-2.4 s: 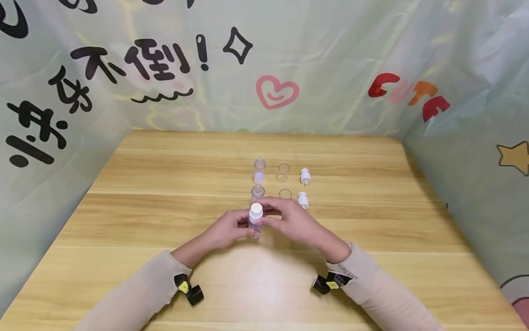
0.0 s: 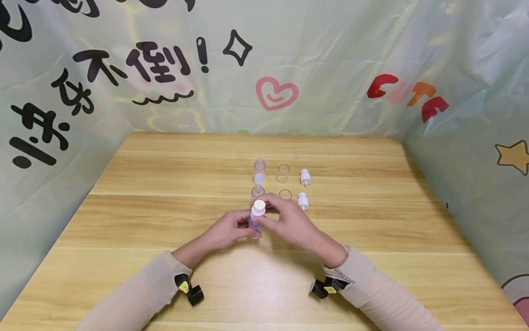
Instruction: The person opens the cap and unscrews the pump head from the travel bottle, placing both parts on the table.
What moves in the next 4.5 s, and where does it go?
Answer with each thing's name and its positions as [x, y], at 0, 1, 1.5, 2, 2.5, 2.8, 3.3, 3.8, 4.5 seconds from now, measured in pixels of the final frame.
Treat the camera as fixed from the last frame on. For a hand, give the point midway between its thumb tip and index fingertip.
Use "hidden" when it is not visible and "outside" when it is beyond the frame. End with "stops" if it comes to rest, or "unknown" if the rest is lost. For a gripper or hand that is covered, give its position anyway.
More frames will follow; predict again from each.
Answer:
white pump head: [259, 209] [267, 201] [274, 198] [286, 198] [295, 202] [300, 204] [307, 208] [308, 214] [308, 221]
right hand: [257, 214] [264, 206] [272, 204] [284, 202] [294, 208] [299, 208] [307, 210] [309, 217] [308, 223]

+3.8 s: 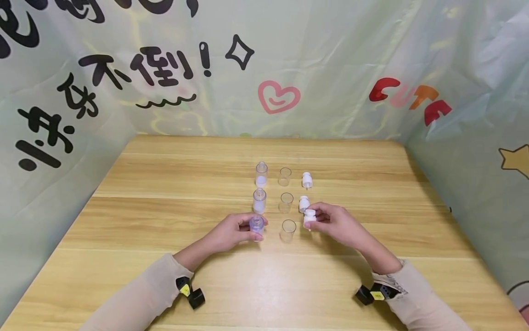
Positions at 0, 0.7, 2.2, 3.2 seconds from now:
white pump head: [309, 218] [309, 224] [311, 229] [311, 229]
left hand: [269, 232] [269, 232] [268, 232] [254, 225]

